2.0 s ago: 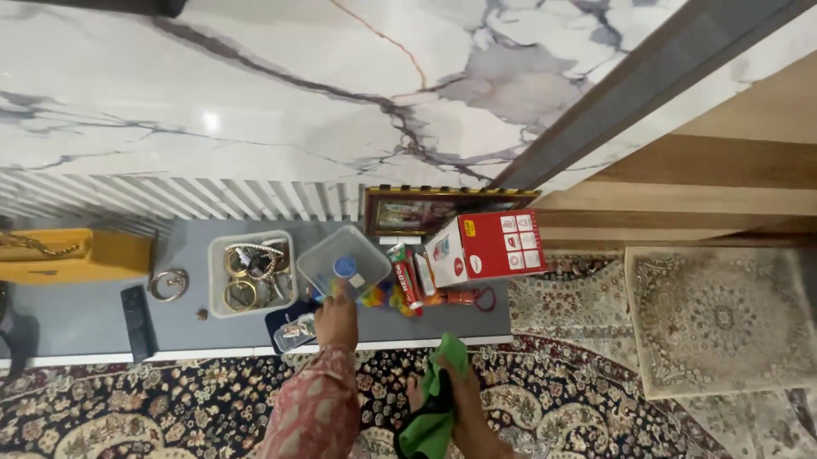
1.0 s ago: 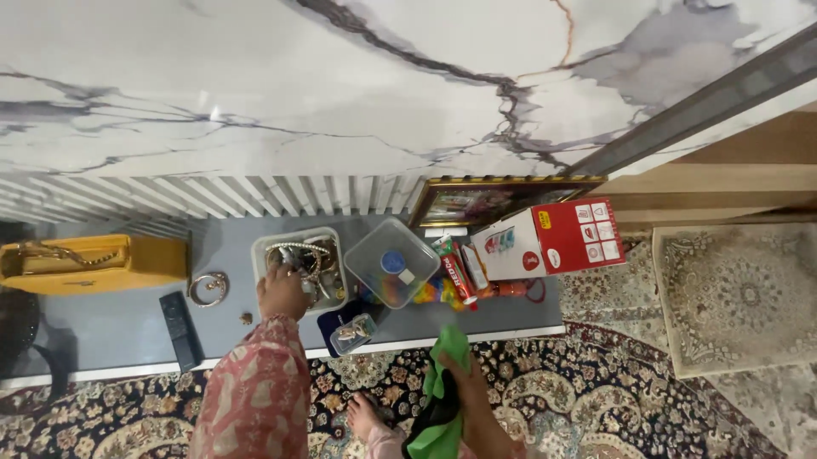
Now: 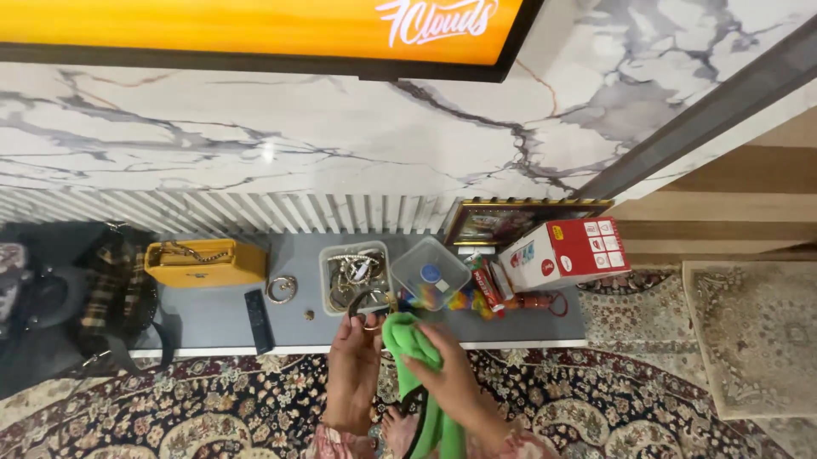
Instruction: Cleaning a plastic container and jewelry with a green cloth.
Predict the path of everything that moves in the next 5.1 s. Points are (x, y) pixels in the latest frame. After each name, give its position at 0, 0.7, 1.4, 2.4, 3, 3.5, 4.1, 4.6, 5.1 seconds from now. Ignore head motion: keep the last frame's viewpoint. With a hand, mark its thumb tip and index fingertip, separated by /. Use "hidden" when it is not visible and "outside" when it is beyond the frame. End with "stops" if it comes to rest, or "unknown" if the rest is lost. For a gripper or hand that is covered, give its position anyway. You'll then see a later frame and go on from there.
green cloth with black trim: (419, 376) (448, 354) (452, 339) (474, 308) (430, 324) (400, 343) (420, 326) (405, 354) (383, 365)
wide metal bangle: (369, 310) (416, 327) (419, 310) hidden (377, 306) (391, 273) (384, 286) (365, 310) (375, 298)
left hand: (356, 321)/(360, 311) (412, 322)/(410, 319) (427, 321)/(408, 294) (375, 302)/(386, 315) (366, 301)/(381, 305) (362, 283)/(379, 269) (353, 287)/(375, 296) (323, 292)/(368, 256) (350, 291)/(389, 267)
right hand: (409, 356)/(420, 324) (443, 326)/(448, 311) (440, 317)/(442, 291) (397, 325)/(401, 296) (401, 304)/(419, 276) (410, 303)/(433, 272) (421, 304)/(419, 270) (404, 307)/(420, 292) (379, 313)/(395, 302)

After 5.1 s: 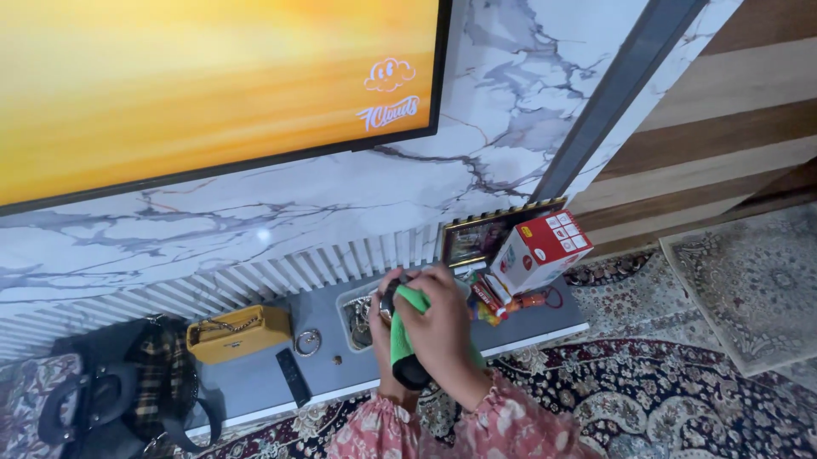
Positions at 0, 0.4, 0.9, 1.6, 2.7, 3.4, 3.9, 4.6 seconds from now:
green cloth with black trim: (408, 334) (408, 343) (417, 339) (442, 342) (456, 337) (399, 388) (340, 424) (369, 407)
wide metal bangle: (393, 297) (388, 299) (411, 278) (391, 295) (420, 302) (385, 336) (333, 363) (319, 352)
left hand: (374, 296)/(399, 272) (364, 297)/(388, 279) (385, 298)/(398, 264) (419, 315)/(385, 255) (429, 326)/(406, 268) (398, 356)/(387, 325) (326, 377)/(336, 357) (340, 367)/(313, 341)
right hand: (398, 298)/(407, 288) (394, 329)/(392, 315) (411, 308)/(411, 292) (460, 310)/(456, 293) (460, 309)/(453, 291) (410, 359)/(406, 344) (348, 400)/(349, 389) (383, 378)/(386, 370)

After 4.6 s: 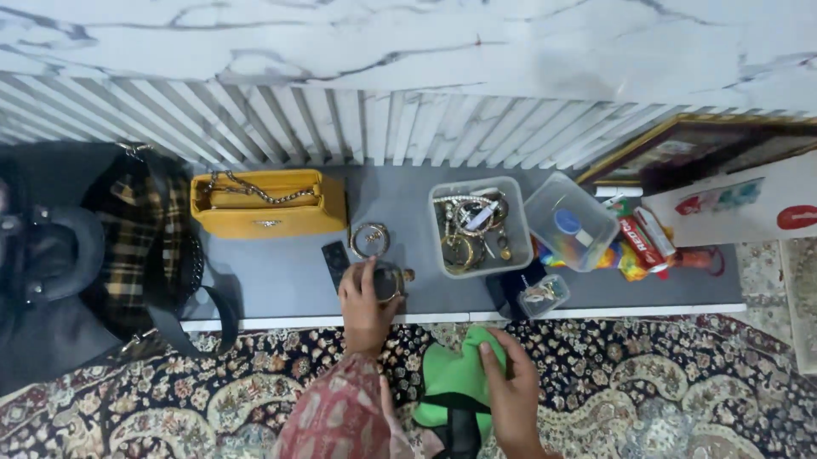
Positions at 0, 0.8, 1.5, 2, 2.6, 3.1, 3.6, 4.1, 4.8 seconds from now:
green cloth with black trim: (454, 385) (494, 379) (616, 411) (580, 401) (588, 375) outside (623, 375) outside outside
wide metal bangle: (384, 283) (388, 294) (391, 304) stops
thin rose-gold patterned bangle: (370, 238) (412, 246) (453, 344) (463, 303) (453, 311) (491, 323) (550, 341) (452, 293) (443, 325)
left hand: (401, 303)/(372, 259) (413, 278)/(406, 276) (429, 360)/(435, 365) (429, 327)/(442, 332) (432, 314)/(441, 316) (468, 331)/(477, 314) (525, 386)/(536, 370) (401, 311)/(429, 285) (408, 299)/(421, 296)
right hand: (484, 350)/(484, 335) (520, 335)/(515, 317) (496, 448)/(481, 399) (493, 402)/(488, 366) (503, 406)/(498, 375) (611, 411)/(626, 357) (636, 304)/(642, 267) (647, 372)/(619, 329) (466, 448)/(442, 421)

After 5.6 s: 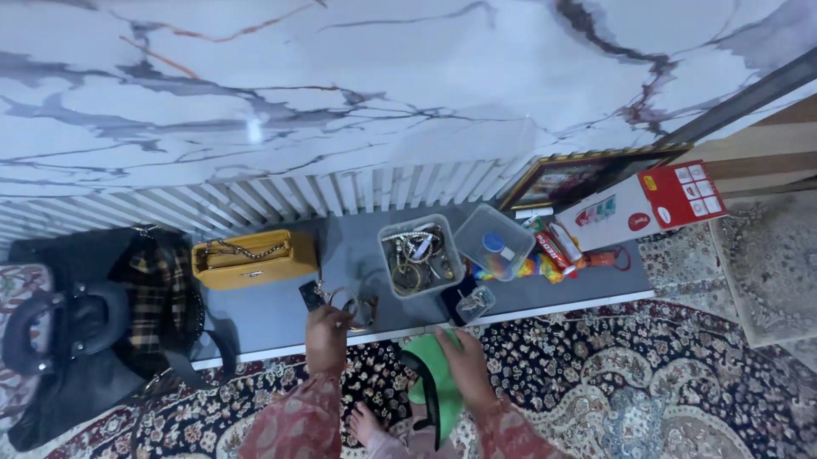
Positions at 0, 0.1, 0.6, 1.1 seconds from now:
thin rose-gold patterned bangle: (337, 302) (352, 308) (359, 305) (355, 301)
right hand: (440, 333)/(439, 344) (445, 337)/(442, 347) (451, 348)/(450, 351) (449, 344)/(445, 351)

